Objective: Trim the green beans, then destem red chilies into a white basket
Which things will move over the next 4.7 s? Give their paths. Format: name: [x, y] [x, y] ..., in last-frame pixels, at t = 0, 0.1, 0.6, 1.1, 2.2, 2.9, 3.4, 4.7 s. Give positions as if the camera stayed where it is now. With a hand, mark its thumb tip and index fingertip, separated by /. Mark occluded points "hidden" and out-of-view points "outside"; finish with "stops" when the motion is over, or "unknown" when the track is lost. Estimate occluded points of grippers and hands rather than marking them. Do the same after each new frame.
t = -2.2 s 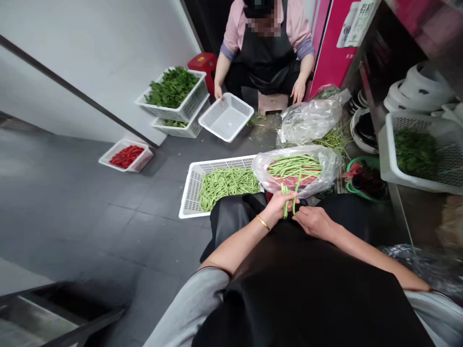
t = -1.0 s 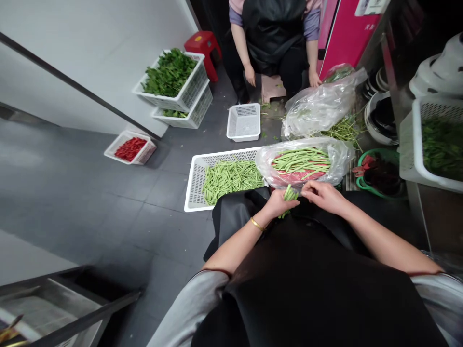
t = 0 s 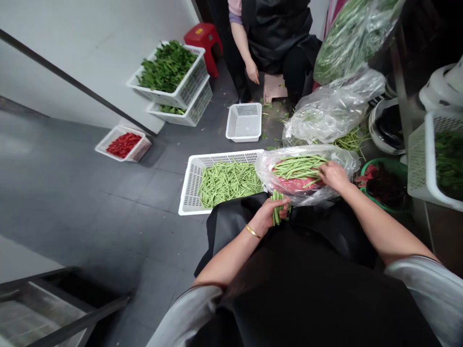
bunch of green bean pieces: [277, 206] [283, 207] [280, 216] [280, 221] [289, 217] [276, 201] [283, 210] [282, 211]
long green bean: [307, 173] [310, 184] [287, 209] [294, 211] [296, 211] hidden hidden hidden
long green bean: hidden hidden hidden hidden hidden hidden [312, 179] [297, 202]
left hand: [288, 201]/[290, 200] [295, 200]/[296, 202] [294, 206]/[293, 209] [297, 218]/[297, 218] [305, 222]/[296, 217] [283, 193]/[284, 194] [293, 203]/[289, 203] [295, 205]/[291, 204]
right hand: [318, 174]/[320, 173] [318, 185]/[319, 188] [309, 227]/[313, 237] [302, 238]/[298, 226] [302, 214]/[305, 220] [289, 178]/[287, 174] [319, 178]/[318, 180] [291, 215]/[300, 216]

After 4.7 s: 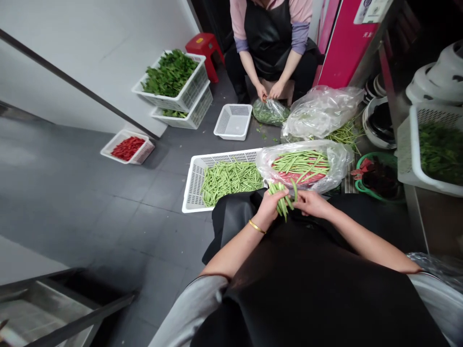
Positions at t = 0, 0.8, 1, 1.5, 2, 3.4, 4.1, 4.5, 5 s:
bunch of green bean pieces: [281, 199] [283, 194] [270, 189] [278, 195] [280, 200] [284, 195] hidden hidden hidden
long green bean: hidden hidden [303, 171] [295, 181] [283, 186] [295, 190] hidden hidden hidden
long green bean: hidden hidden hidden hidden hidden hidden hidden [282, 181] [295, 190]
left hand: [292, 192]/[289, 192] [292, 192]/[289, 190] [278, 180]/[279, 181] [289, 187]/[287, 189] [294, 195]/[286, 194] [300, 198]/[292, 194] [233, 159]/[228, 157] [292, 177]/[298, 182] [299, 191]/[298, 202]
right hand: [290, 202]/[298, 204] [299, 193]/[300, 205] [293, 181]/[300, 188] [294, 197]/[298, 200] [295, 214]/[299, 218] [296, 186]/[300, 195] [297, 174]/[296, 174] [314, 190]/[308, 186] [302, 229]/[306, 226]

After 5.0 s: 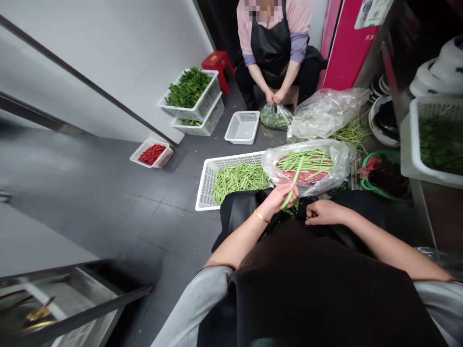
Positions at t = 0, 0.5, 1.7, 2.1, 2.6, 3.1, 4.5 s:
bunch of green bean pieces: hidden [288, 200] [277, 182] [278, 188] [282, 196] [282, 196] [276, 196]
long green bean: [294, 182] [313, 173] hidden hidden hidden hidden hidden
left hand: [297, 183]/[297, 194] [295, 183]/[295, 193] [283, 175]/[282, 181] [288, 177]/[289, 182] [295, 191]/[292, 193] [286, 180]/[288, 180] [287, 193]/[295, 188]
right hand: [302, 220]/[306, 218] [300, 189]/[304, 192] [309, 172]/[315, 177] [309, 175]/[311, 179] [294, 213]/[302, 219] [312, 171]/[316, 183] [335, 167]/[332, 169]

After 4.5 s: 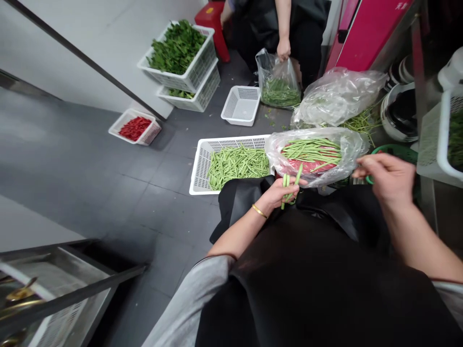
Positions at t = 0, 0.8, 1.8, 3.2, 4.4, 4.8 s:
bunch of green bean pieces: [286, 189] [302, 201] [290, 186] [274, 177] [282, 182] [287, 195]
long green bean: [298, 176] [310, 197] [305, 181] hidden hidden hidden
long green bean: hidden hidden hidden hidden [289, 177] [293, 186]
left hand: [301, 188]/[307, 182] [307, 200]/[308, 198] [304, 182]/[306, 189] [281, 167]/[282, 173] [301, 177]/[295, 176] [301, 188]/[311, 188]
right hand: [361, 163]/[355, 165] [313, 191]/[319, 200] [312, 183]/[312, 186] [301, 188]/[306, 196] [315, 196]/[315, 203] [309, 218]/[312, 222]

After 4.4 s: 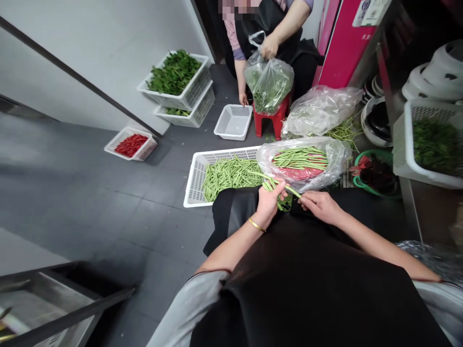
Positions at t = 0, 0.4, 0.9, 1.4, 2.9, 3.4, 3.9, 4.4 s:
bunch of green bean pieces: [271, 187] [275, 199] [265, 190] [295, 201] [283, 208] [280, 196] [283, 195] [277, 184]
long green bean: [276, 182] [281, 191] [299, 187] hidden hidden hidden hidden hidden
long green bean: hidden hidden hidden hidden [294, 185] [293, 194] [289, 200] hidden
left hand: [287, 182]/[283, 181] [288, 192]/[298, 191] [273, 172]/[275, 183] [307, 208]/[298, 209] [295, 199]/[299, 206] [286, 179]/[285, 188] [298, 192]/[296, 197] [284, 172]/[282, 179]
right hand: [302, 198]/[303, 206] [297, 220]/[300, 224] [302, 181]/[302, 184] [302, 203]/[307, 211] [304, 187]/[299, 185] [294, 192]/[293, 194] [301, 195]/[305, 204] [294, 189]/[294, 195]

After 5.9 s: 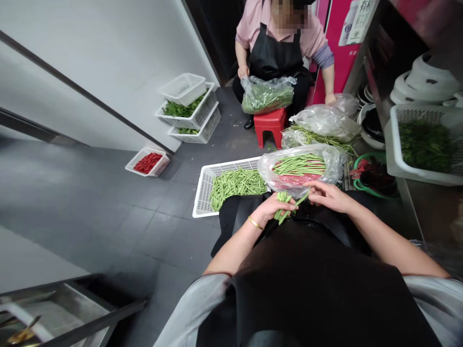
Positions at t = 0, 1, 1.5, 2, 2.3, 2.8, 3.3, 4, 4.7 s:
bunch of green bean pieces: [283, 207] [273, 203] [276, 199] [274, 201] [273, 201] [271, 196] [277, 193] [281, 204] [282, 195]
long green bean: hidden hidden hidden hidden [302, 166] [277, 189] [281, 184] [291, 201] hidden
left hand: [296, 209]/[296, 207] [281, 190]/[279, 197] [282, 191]/[285, 188] [280, 196]/[280, 194] [282, 193]/[282, 192] [276, 183]/[275, 187] [286, 189]/[280, 189] [295, 204]/[290, 204] [290, 186]/[288, 190]
right hand: [308, 199]/[304, 196] [285, 194]/[286, 197] [312, 174]/[315, 174] [318, 176]/[318, 176] [308, 174]/[309, 176] [296, 198]/[298, 203] [298, 209]/[305, 213] [291, 202]/[292, 205] [295, 193]/[295, 198]

